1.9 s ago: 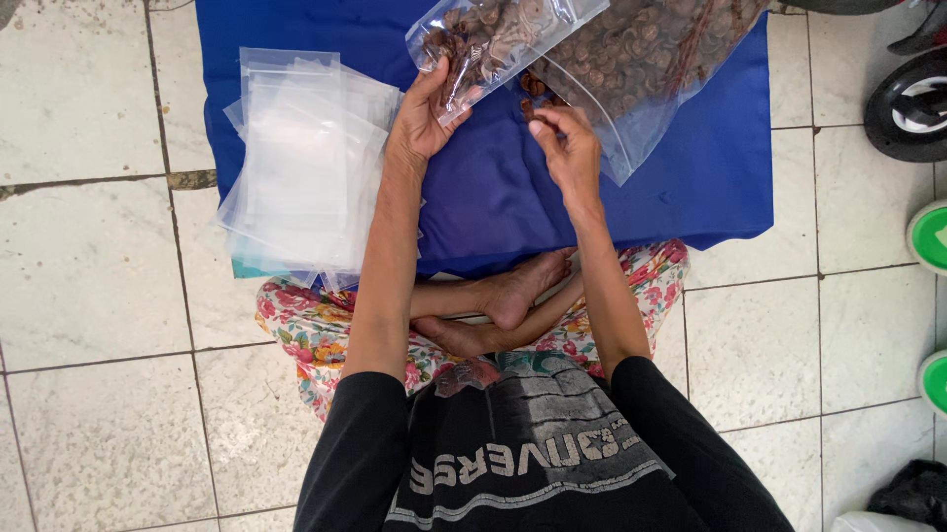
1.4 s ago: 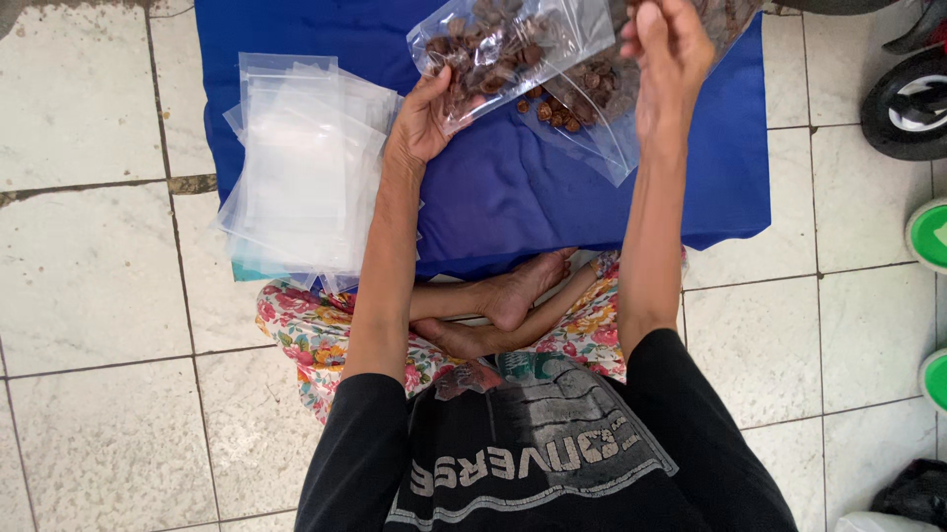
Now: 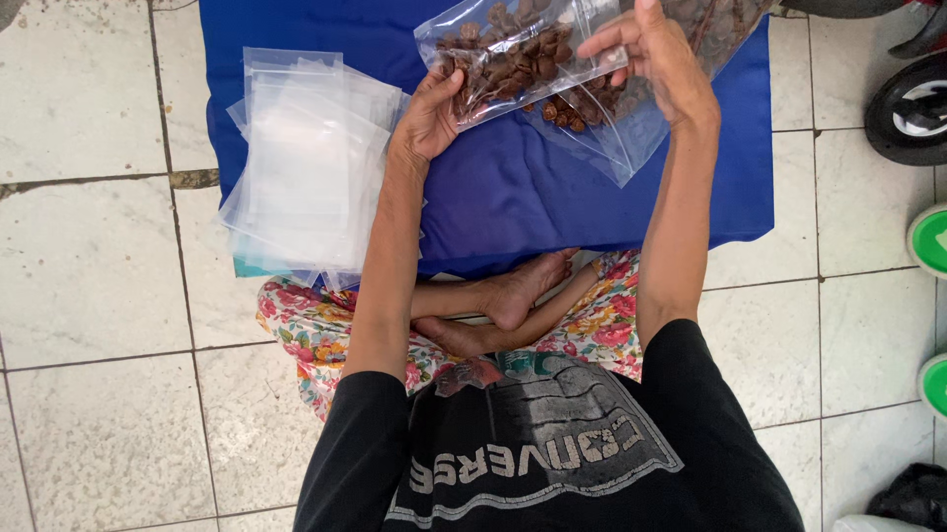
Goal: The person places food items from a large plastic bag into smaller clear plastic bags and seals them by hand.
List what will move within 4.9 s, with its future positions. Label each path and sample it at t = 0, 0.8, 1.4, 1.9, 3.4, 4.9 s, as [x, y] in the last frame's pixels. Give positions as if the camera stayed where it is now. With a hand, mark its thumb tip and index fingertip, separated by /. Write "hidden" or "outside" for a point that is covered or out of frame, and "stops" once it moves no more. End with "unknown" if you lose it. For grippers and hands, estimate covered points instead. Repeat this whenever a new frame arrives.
handful of brown snack pieces: hidden hidden hidden [545, 97] [625, 18] hidden
left hand: [463, 77]/[466, 63] [448, 65]/[453, 51] [450, 66]/[455, 50] [451, 66]/[460, 49] [459, 76]/[462, 59] [471, 82]/[483, 60]
right hand: [647, 2]/[583, 53] [548, 103]/[546, 77] [535, 100]/[545, 85] [549, 88]/[557, 74] [621, 18]/[617, 9] [605, 11]/[577, 18]

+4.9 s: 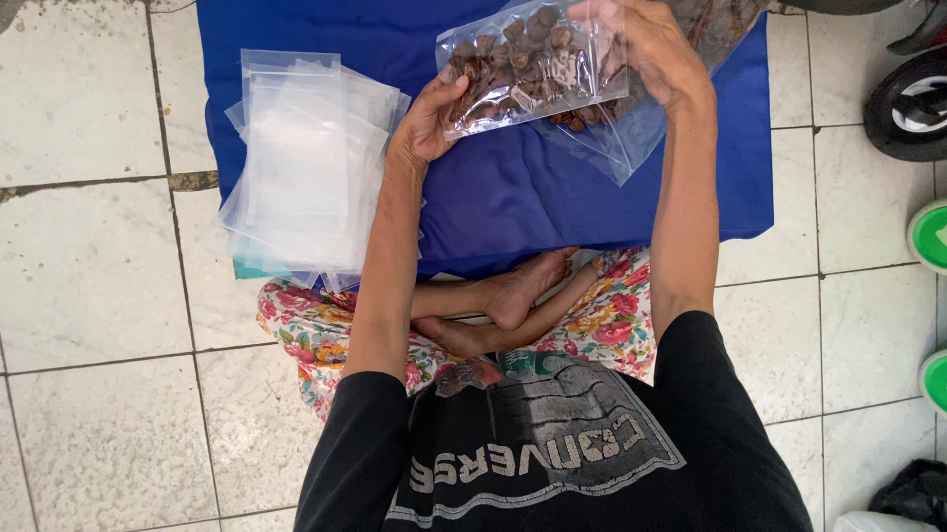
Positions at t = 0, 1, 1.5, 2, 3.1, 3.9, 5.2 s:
small clear zip bag of brown snacks: [530, 65] [500, 44] [504, 46] [506, 47] [507, 49] [518, 61] [519, 67]
handful of brown snack pieces: hidden hidden hidden hidden [552, 139] [625, 27] [593, 89]
left hand: [469, 82]/[480, 60] [452, 70]/[455, 54] [454, 69]/[459, 56] [455, 71]/[460, 56] [455, 73]/[460, 56] [463, 83]/[465, 60] [464, 85]/[464, 64]
right hand: [602, 9]/[574, 17] [553, 120]/[543, 103] [557, 92]/[549, 90] [531, 100]/[545, 83] [545, 156]/[556, 133] [632, 45]/[629, 28] [603, 82]/[574, 85]

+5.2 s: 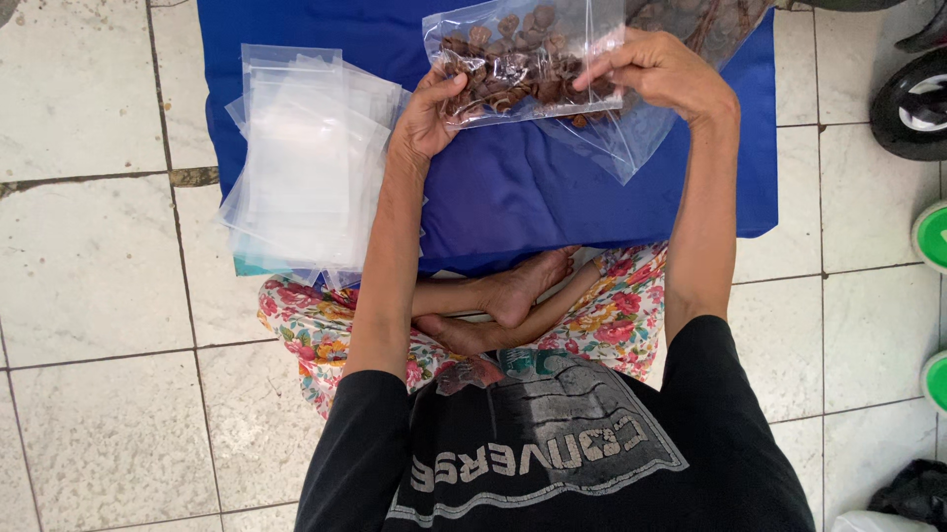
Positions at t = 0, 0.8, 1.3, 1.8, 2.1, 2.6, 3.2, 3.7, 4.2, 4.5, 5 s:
small clear zip bag of brown snacks: [522, 64] [522, 58] [510, 48] [512, 50] [512, 50] [514, 52] [515, 52] [514, 55] [516, 60] [517, 65] [521, 67]
handful of brown snack pieces: hidden hidden hidden hidden hidden hidden hidden [552, 147] [620, 40] [602, 75] hidden
left hand: [467, 81]/[467, 60] [464, 79]/[467, 65] [452, 64]/[463, 47] [454, 67]/[465, 48] [455, 67]/[464, 49] [455, 70]/[463, 51] [455, 69]/[462, 54] [455, 70]/[461, 53] [460, 78]/[460, 60] stops
right hand: [608, 79]/[578, 82] [605, 51]/[601, 75] [629, 75]/[614, 69] [560, 115]/[556, 103] [531, 113]/[553, 89] [546, 107]/[534, 85] [541, 96]/[541, 83] [552, 161]/[554, 140] [620, 48]/[611, 35] [598, 86]/[582, 71] [601, 98]/[575, 95]

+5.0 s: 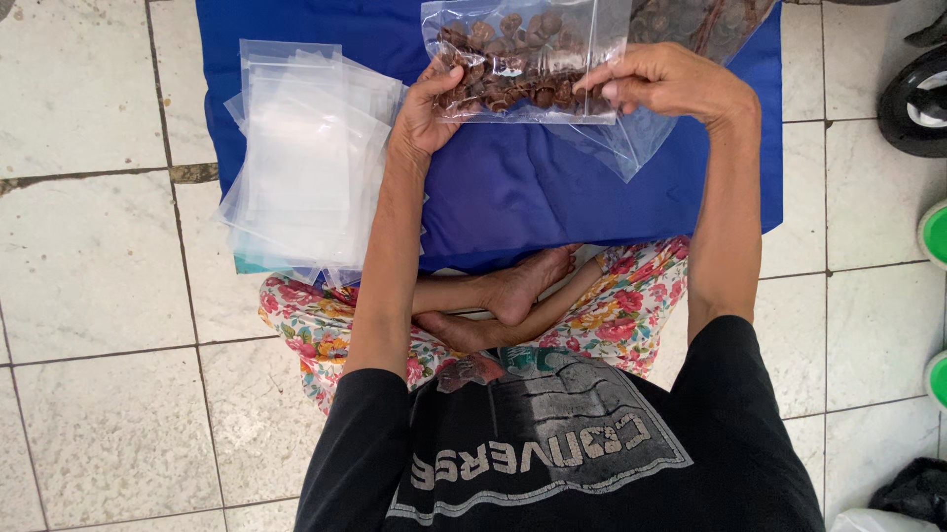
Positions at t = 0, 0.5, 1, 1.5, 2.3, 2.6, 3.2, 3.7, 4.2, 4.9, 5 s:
small clear zip bag of brown snacks: [524, 62] [522, 61] [523, 57] [527, 59] [510, 42] stops
left hand: [463, 74]/[461, 59] [462, 73]/[468, 51] [461, 72]/[463, 53] [465, 72]/[470, 59] [447, 55]/[460, 42] stops
right hand: [605, 94]/[579, 91] [598, 69]/[584, 65] [611, 54]/[585, 59] [612, 45]/[580, 26] [566, 124]/[547, 96] [574, 118]/[550, 64] [566, 103]/[540, 72] [544, 99]/[540, 76] [551, 89]/[536, 75] [541, 90]/[536, 85] [539, 91]/[537, 79]

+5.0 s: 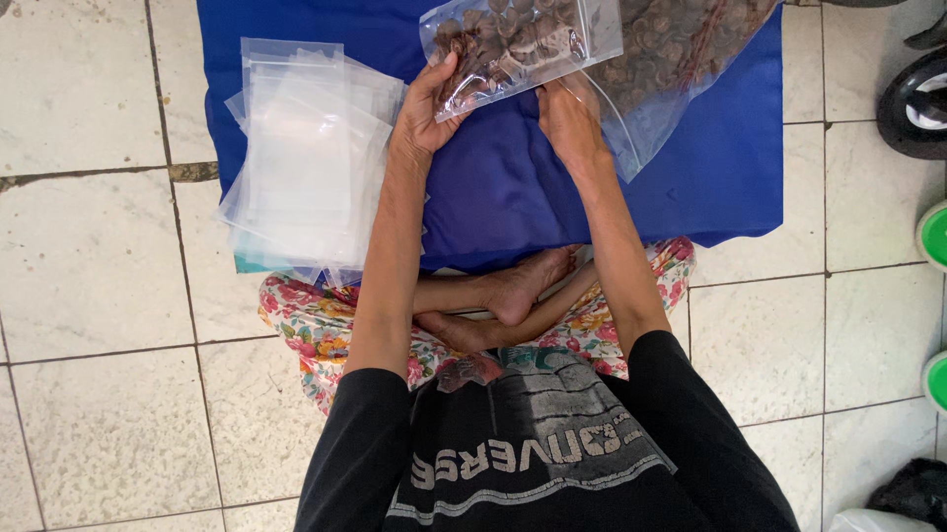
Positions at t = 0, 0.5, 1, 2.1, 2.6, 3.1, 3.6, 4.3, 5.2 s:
small clear zip bag of brown snacks: [519, 46] [519, 46] [518, 49] [518, 51] [527, 54] [531, 55] [527, 52] [528, 56] [548, 80]
handful of brown snack pieces: hidden hidden [613, 95] [620, 51] hidden hidden hidden hidden hidden
left hand: [456, 59]/[469, 46] [456, 58]/[465, 47] [455, 61]/[463, 47] [461, 64]/[461, 54] [467, 67]/[470, 56] [464, 66]/[477, 53] [461, 64]/[470, 48] [471, 75]/[477, 64] [489, 92]/[509, 62]
right hand: [541, 93]/[539, 80] [555, 86]/[562, 74] [625, 104]/[634, 83] [631, 51]/[613, 28] [641, 29]/[621, 0] [628, 10]/[614, 2] outside outside [613, 15]/[629, 13]

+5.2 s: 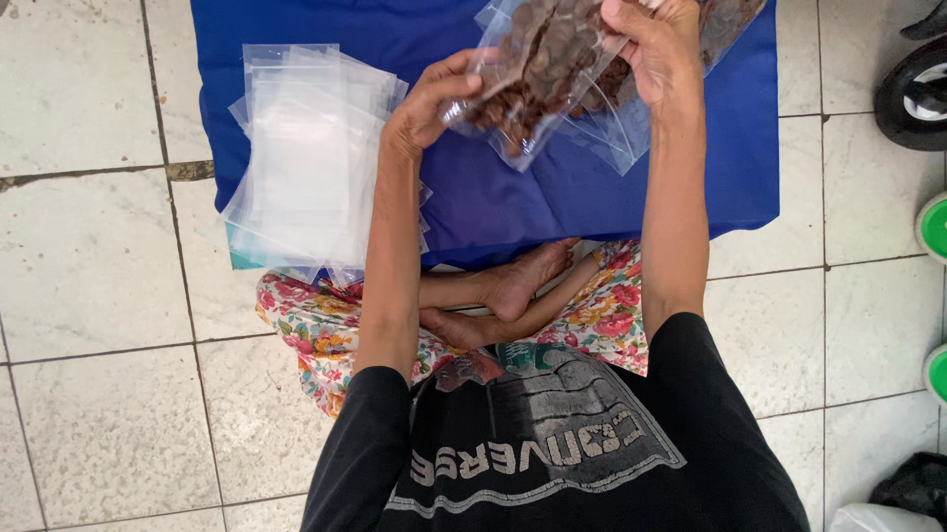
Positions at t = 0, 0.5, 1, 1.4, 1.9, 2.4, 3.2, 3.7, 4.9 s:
small clear zip bag of brown snacks: [539, 71] [526, 89] [519, 101] [520, 106] [526, 114] [515, 113] [516, 101] stops
left hand: [480, 84]/[500, 54] [518, 88]/[513, 70] [519, 44]/[522, 31] [525, 39]/[526, 48] [529, 75]/[533, 56] [518, 48]/[517, 55] [527, 59]/[525, 50] [524, 56]/[524, 54] [511, 53]/[508, 53]
right hand: [602, 4]/[618, 2] [575, 17]/[566, 21] [546, 48]/[542, 44] [554, 28]/[544, 51] [543, 40]/[551, 53] [551, 54]/[543, 51] [550, 42]/[548, 50] [537, 50]/[537, 50] [538, 47]/[535, 51]

